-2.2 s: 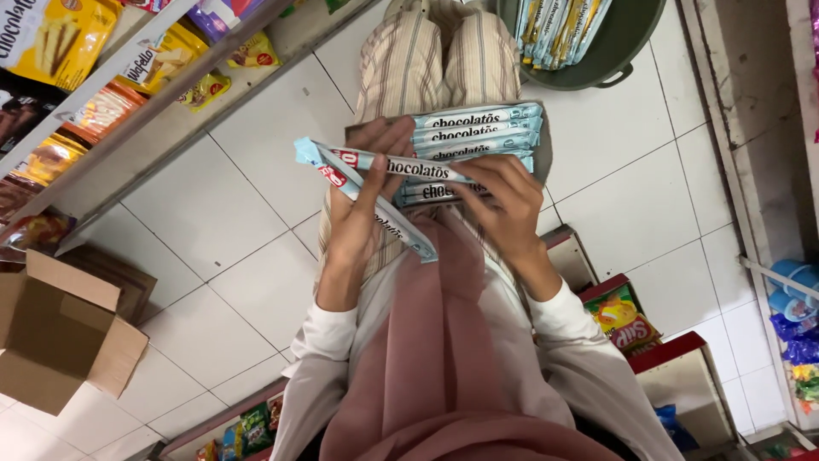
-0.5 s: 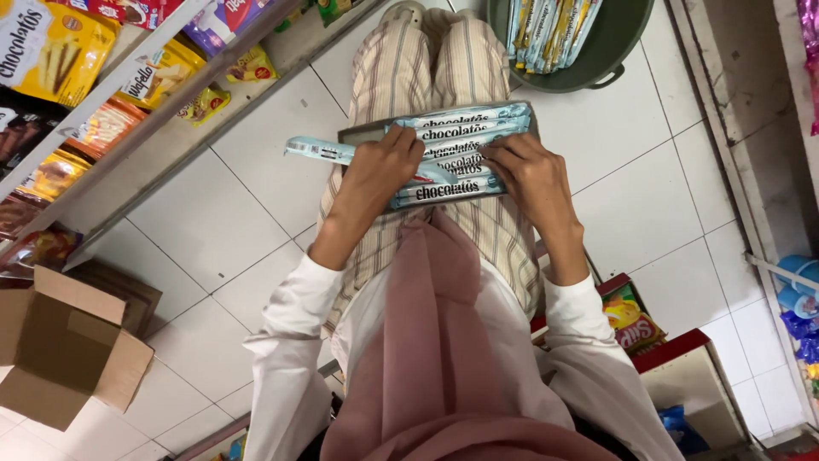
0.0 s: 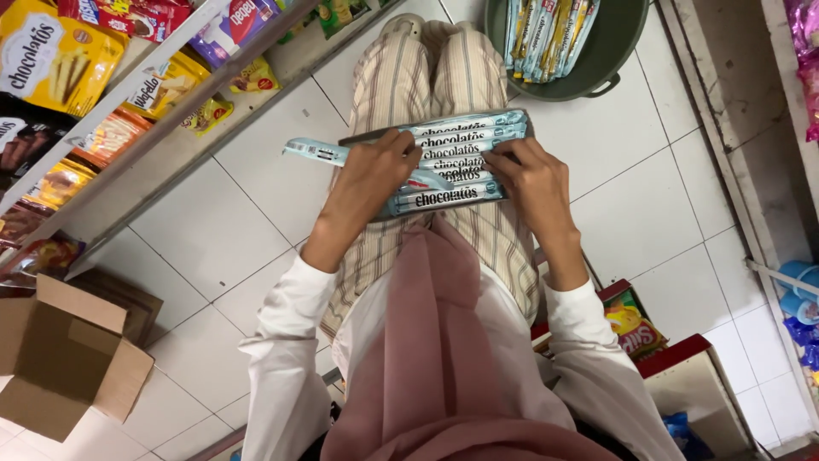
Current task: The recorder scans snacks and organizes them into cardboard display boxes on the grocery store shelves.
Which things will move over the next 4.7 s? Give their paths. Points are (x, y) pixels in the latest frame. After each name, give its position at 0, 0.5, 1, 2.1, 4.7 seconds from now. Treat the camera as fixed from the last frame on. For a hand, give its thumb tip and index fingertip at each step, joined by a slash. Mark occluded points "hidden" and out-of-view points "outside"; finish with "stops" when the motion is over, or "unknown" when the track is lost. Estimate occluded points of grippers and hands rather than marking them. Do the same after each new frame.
blue Oreo cardboard display box: (438, 163) (436, 162) (433, 158) (441, 156) (515, 94)
light blue Chocolatos stick: (366, 163) (366, 161) (390, 222) (442, 175) hidden
left hand: (392, 162)/(403, 153) (397, 167)/(419, 150) (411, 200)/(419, 175) (393, 181)/(388, 170) (487, 133)/(507, 118)
right hand: (491, 168)/(487, 156) (490, 164)/(489, 147) (480, 173)/(479, 150) (494, 176)/(497, 163) (567, 33)/(567, 37)

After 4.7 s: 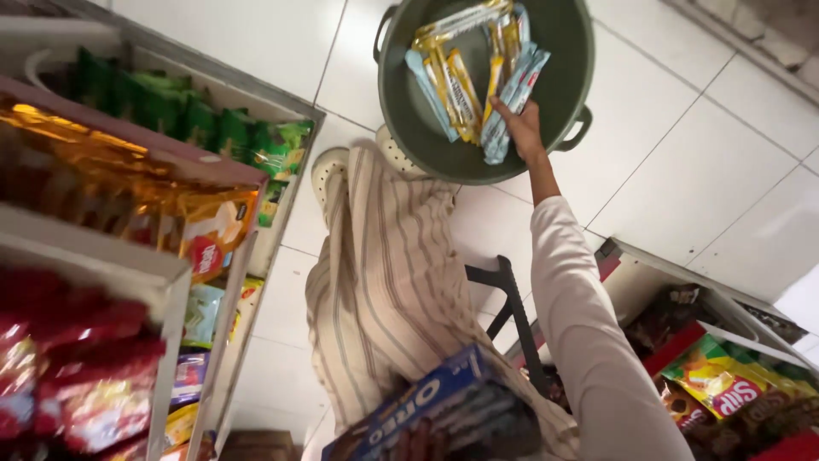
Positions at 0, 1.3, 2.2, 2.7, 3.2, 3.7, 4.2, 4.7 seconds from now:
blue Oreo cardboard display box: (435, 412) outside stops
bunch of light blue Chocolatos sticks: (513, 105) outside outside outside outside outside outside outside
left hand: (432, 417)/(440, 433) outside outside outside outside outside outside outside
right hand: (496, 97)/(499, 93) outside outside outside outside outside outside outside

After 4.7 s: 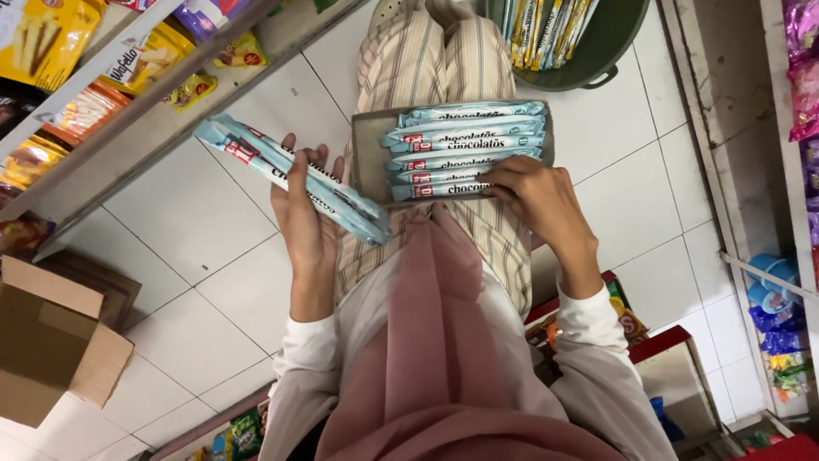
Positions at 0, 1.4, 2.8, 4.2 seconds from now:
bunch of light blue Chocolatos sticks: (294, 178) (337, 167) (401, 191) (378, 184)
left hand: (298, 157)/(289, 137) (370, 183)/(356, 162) (421, 198)/(420, 166) (396, 166)/(404, 104)
right hand: (492, 190)/(484, 177) (502, 198)/(488, 181) (479, 189)/(481, 183) (428, 205)/(431, 178)

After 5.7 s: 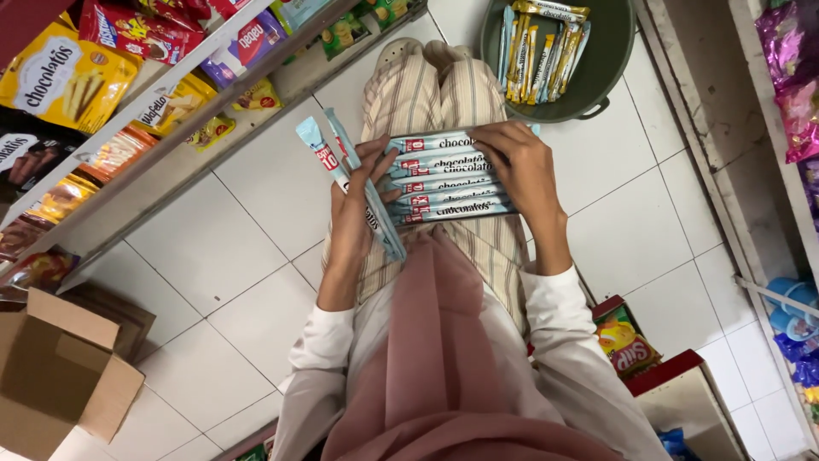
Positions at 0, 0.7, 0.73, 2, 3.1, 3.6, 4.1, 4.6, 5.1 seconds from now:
blue Oreo cardboard display box: (442, 177) (446, 176) (446, 176) (439, 193) (396, 225) (373, 195) (373, 185) (346, 183) (346, 183)
green plastic bucket: (557, 50) (557, 50) (557, 50) (578, 32) (469, 74) (379, 67) stops
bunch of light blue Chocolatos sticks: (356, 187) (350, 185) (350, 185) (343, 211) (330, 300) (295, 260) (228, 268) (326, 216) (297, 236)
light blue Chocolatos stick: (454, 142) (454, 145) (454, 144) (275, 168) stops
left hand: (363, 160)/(378, 144) (358, 162)/(370, 142) (361, 161)/(371, 142) (348, 223)/(335, 187) (340, 303)/(317, 287) (304, 271)/(280, 250) (245, 255)/(210, 252) (306, 194)/(301, 160) (295, 199)/(299, 183)
right hand: (482, 147)/(476, 133) (482, 150)/(478, 137) (482, 149)/(478, 137) (514, 133)/(515, 122) (423, 114)/(422, 96) (412, 30)/(395, 43) (394, 102)/(388, 86) (380, 172)/(366, 153) (384, 189)/(373, 177)

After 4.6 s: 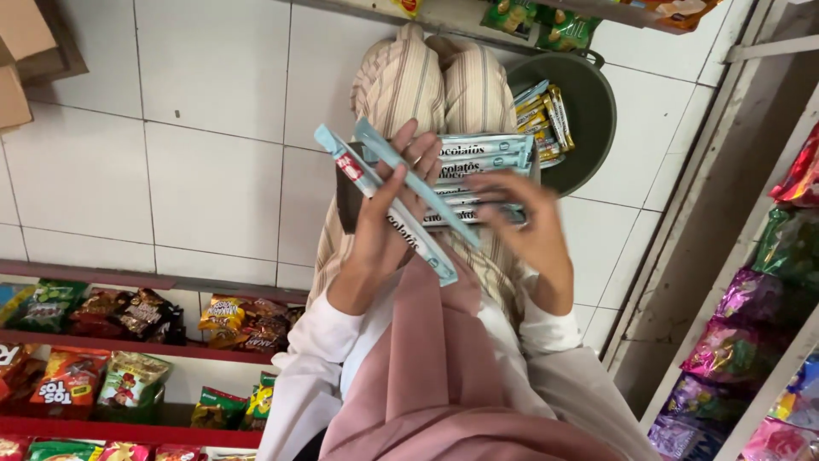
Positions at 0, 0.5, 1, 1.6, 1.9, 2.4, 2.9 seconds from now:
bunch of light blue Chocolatos sticks: (399, 196) (356, 191) (333, 172) (366, 174) (349, 185) (391, 195) (420, 185)
light blue Chocolatos stick: hidden (419, 180) (445, 183) (438, 179) (440, 171) stops
left hand: (405, 168)/(412, 126) (390, 163)/(393, 144) (331, 175)/(339, 160) (385, 178)/(363, 158) (350, 162)/(362, 132) (359, 187)/(367, 162) (371, 194)/(366, 184)
right hand: (480, 202)/(477, 176) (461, 212)/(456, 193) (489, 191)/(484, 168) (469, 188)/(473, 165) (460, 206)/(461, 169) (450, 220)/(445, 195) (476, 192)/(474, 174)

